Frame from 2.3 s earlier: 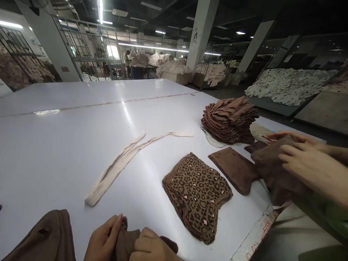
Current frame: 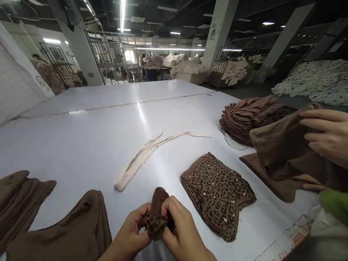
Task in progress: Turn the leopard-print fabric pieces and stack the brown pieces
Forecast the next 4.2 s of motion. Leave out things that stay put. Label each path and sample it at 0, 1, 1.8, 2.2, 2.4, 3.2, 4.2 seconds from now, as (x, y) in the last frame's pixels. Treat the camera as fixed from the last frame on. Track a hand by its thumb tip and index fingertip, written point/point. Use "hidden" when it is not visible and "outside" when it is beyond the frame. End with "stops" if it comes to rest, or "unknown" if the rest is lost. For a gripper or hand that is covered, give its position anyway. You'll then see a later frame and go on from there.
brown fabric piece with leopard-print inside: (158, 215) (152, 220) (150, 225) (147, 212) (148, 213) (146, 221) (148, 217)
left hand: (163, 226)/(160, 224) (153, 231)/(151, 232) (152, 234)/(147, 235) (146, 219)/(146, 228) (147, 224)/(145, 231) (148, 218)/(145, 224) (148, 218)/(145, 218)
right hand: (164, 226)/(164, 222) (159, 234)/(160, 229) (159, 239)/(154, 237) (152, 230)/(153, 226) (153, 237)/(153, 231) (154, 223)/(153, 222) (150, 212)/(153, 218)

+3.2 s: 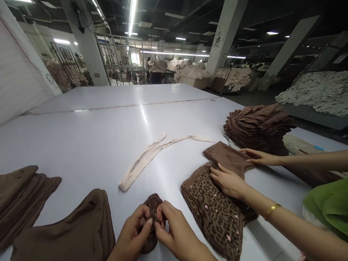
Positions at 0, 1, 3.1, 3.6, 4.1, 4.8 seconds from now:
brown fabric piece with leopard-print inside: (152, 221) (154, 217) (136, 179) (148, 194) (164, 214) (156, 213)
left hand: (155, 219)/(151, 225) (155, 219)/(151, 218) outside (23, 186)/(60, 186) (163, 207)/(160, 198) (160, 190)/(157, 195)
right hand: (160, 225)/(159, 223) (156, 213)/(159, 219) unknown

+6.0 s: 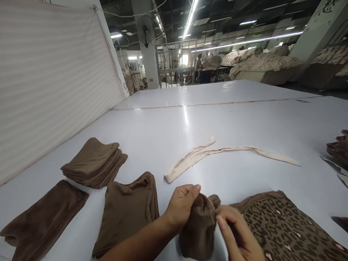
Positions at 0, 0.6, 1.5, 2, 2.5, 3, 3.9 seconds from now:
brown fabric piece with leopard-print inside: (199, 228) (201, 232) (194, 232) (187, 227) (193, 220) (203, 210) (212, 233)
left hand: (201, 184)/(198, 202) (211, 212)/(209, 213) (204, 198)/(209, 204) (179, 187)/(177, 182) (170, 178)/(171, 182) (186, 193)/(183, 195) (215, 215)/(211, 207)

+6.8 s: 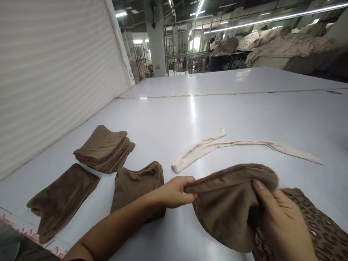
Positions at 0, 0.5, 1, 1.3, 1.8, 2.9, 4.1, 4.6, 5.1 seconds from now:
brown fabric piece with leopard-print inside: (231, 205) (219, 196) (231, 199) (217, 199) (207, 214) (210, 215) (195, 255) (210, 244) (222, 182)
left hand: (201, 196)/(199, 192) (203, 182)/(207, 183) (202, 190)/(198, 189) (210, 201)/(207, 197) (207, 181)/(206, 191) (212, 200)/(211, 198) (203, 201)/(194, 197) (191, 196)/(189, 199) (193, 159)/(191, 160)
right hand: (250, 183)/(241, 182) (252, 197)/(251, 177) (268, 185)/(258, 184) (229, 197)/(233, 200) (220, 199)/(215, 198) (229, 200)/(224, 181) unknown

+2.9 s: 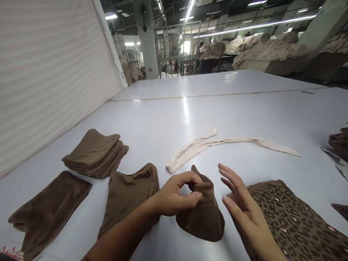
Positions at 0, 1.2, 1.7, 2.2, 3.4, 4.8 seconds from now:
brown fabric piece with leopard-print inside: (201, 210) (188, 256) (202, 240) (212, 180) (207, 205) (210, 201)
left hand: (203, 196)/(202, 194) (195, 198)/(186, 194) (184, 194)/(182, 197) (185, 158)/(183, 159) (211, 184)/(209, 184) (193, 176)/(194, 173)

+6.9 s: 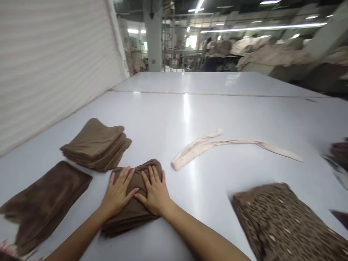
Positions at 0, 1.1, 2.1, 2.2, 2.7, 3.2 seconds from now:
leopard-print fabric piece: (283, 225) outside (225, 215) (225, 214) (219, 216) (216, 212)
left hand: (137, 189)/(136, 171) (261, 198)/(260, 198) (240, 230)/(236, 233) (240, 230)/(235, 231) (234, 237)/(235, 242) (229, 227)/(220, 228)
right hand: (136, 195)/(143, 172) outside (251, 235)/(247, 219) (252, 235)/(248, 219) (236, 237)/(230, 229) (229, 229)/(224, 227)

